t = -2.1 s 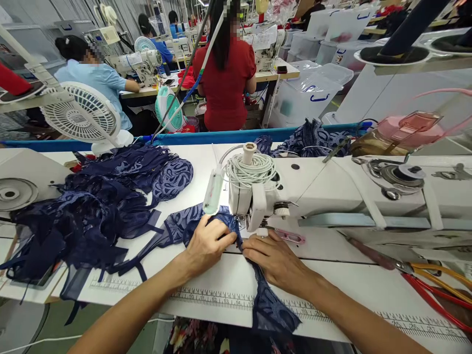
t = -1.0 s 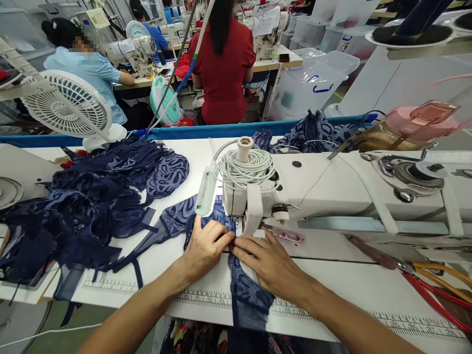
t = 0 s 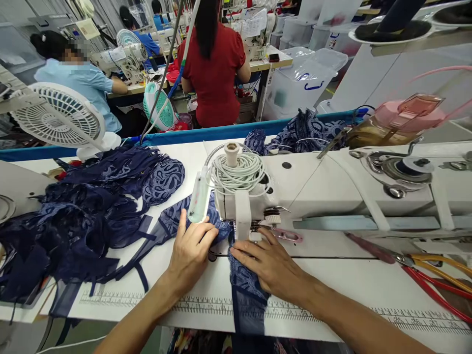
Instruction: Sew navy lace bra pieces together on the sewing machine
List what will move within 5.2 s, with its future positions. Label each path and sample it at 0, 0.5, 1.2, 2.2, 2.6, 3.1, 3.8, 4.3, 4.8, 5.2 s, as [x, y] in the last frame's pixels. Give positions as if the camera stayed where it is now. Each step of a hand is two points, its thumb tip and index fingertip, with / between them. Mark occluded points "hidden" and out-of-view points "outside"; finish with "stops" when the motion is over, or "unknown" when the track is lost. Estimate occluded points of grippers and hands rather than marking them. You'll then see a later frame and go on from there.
navy lace bra: [223, 232] [225, 232] [225, 232] [223, 230] [219, 224] [218, 218] [221, 228] [219, 223] stops
left hand: [202, 238]/[218, 232] [216, 241]/[228, 243] [216, 246]/[233, 242] [218, 246]/[231, 245] [220, 253]/[234, 246] [218, 243]/[233, 237] [214, 245]/[222, 250] [222, 241]/[233, 239] [219, 240]/[230, 236] [219, 240]/[227, 232]

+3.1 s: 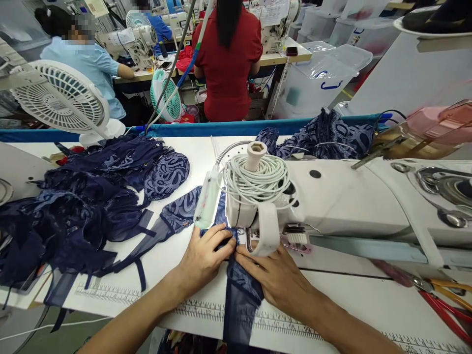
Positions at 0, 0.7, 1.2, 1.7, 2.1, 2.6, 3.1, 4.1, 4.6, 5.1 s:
navy lace bra: [221, 220] [225, 231] [223, 226] [222, 225] [220, 223] [217, 218] [216, 213] [218, 211] [216, 222] [216, 211]
left hand: [220, 246]/[236, 241] [216, 249]/[225, 255] [226, 246]/[237, 244] [222, 244]/[234, 241] [222, 243]/[230, 236] [225, 244]/[236, 239] [227, 240]/[237, 232] [227, 238]/[232, 240] [227, 246]/[236, 244] [226, 238]/[235, 233]
right hand: [265, 268]/[237, 256] [263, 266]/[236, 262] [261, 269]/[233, 264] [259, 271]/[232, 265] [259, 270]/[233, 263] [259, 271]/[235, 265] [265, 267]/[236, 255] [263, 261]/[236, 248] [255, 269]/[234, 260] [256, 260]/[235, 247]

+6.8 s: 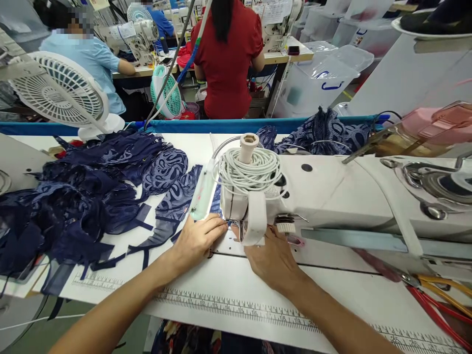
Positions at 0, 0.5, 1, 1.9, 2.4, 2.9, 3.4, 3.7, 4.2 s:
navy lace bra: [212, 204] [185, 199] [171, 229] [196, 265] [195, 265] [196, 253] [191, 240] [184, 247] [176, 294]
left hand: [209, 233]/[226, 229] [210, 221]/[221, 218] [170, 266]/[189, 268] unknown
right hand: [253, 240]/[238, 232] [252, 237]/[251, 246] [207, 262]/[176, 248] [233, 264]/[227, 243] [234, 266]/[228, 246] [236, 266]/[223, 249] [235, 265]/[224, 245] [243, 257]/[230, 247] [211, 230]/[205, 226]

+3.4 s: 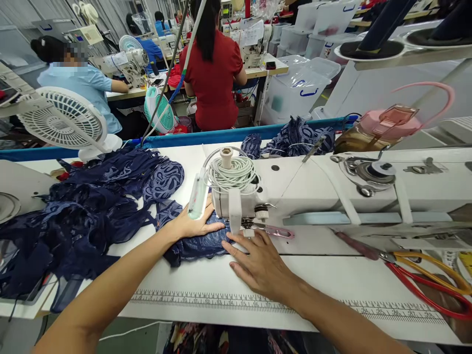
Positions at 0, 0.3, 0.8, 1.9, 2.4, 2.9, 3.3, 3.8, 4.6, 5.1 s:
navy lace bra: [193, 244] [187, 251] [183, 293] [193, 255] [187, 247] [183, 257] stops
left hand: [221, 224]/[216, 212] [214, 227]/[212, 206] [208, 261]/[199, 227] [226, 244]/[226, 216] [223, 244]/[228, 230] [220, 260]/[224, 240] [219, 260]/[224, 240] [217, 267]/[226, 248] stops
right hand: [234, 260]/[223, 244] [240, 252]/[228, 244] [210, 231]/[204, 229] [235, 245]/[231, 241] [236, 248]/[229, 243] [238, 238]/[231, 243] [253, 233]/[255, 240] [246, 235]/[240, 244] [247, 236]/[244, 239] [248, 249]/[231, 245]

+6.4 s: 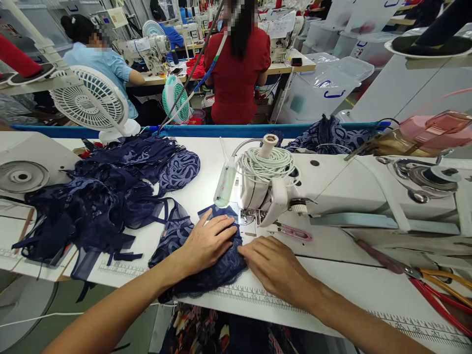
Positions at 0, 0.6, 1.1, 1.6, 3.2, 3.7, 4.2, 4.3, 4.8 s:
navy lace bra: [201, 256] [201, 252] [201, 237] [204, 225] [215, 321] [196, 224] [202, 217] [205, 217] [215, 213]
left hand: [229, 240]/[238, 229] [229, 243]/[238, 231] [228, 235]/[241, 229] [230, 225]/[240, 220] outside [193, 249]/[201, 238] [234, 245]/[229, 213] [237, 241]/[230, 209] [245, 228]/[243, 202]
right hand: [251, 254]/[240, 252] [252, 239]/[246, 242] [262, 243]/[243, 235] [267, 240]/[244, 229] [213, 231]/[208, 226] [236, 282]/[222, 271] [248, 224]/[234, 218] [250, 229]/[241, 228] [242, 270]/[242, 261]

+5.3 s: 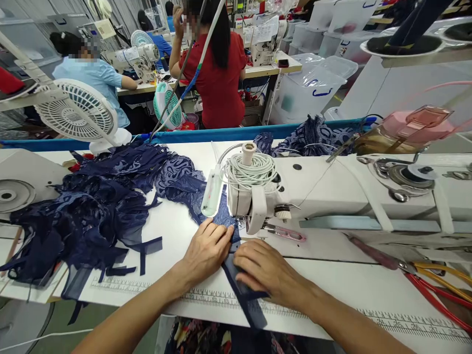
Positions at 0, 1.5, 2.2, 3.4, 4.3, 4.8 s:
navy lace bra: [210, 214] [202, 219] [149, 255] [228, 302] [221, 281] [224, 281]
left hand: [227, 240]/[236, 232] [213, 238]/[225, 229] [151, 227]/[150, 226] [192, 275]/[191, 272] [185, 249]/[184, 248] [184, 249]/[189, 251]
right hand: [240, 268]/[235, 259] [271, 227]/[268, 224] [262, 253]/[250, 247] [263, 298]/[258, 278] [262, 266]/[266, 270] [265, 263]/[266, 261]

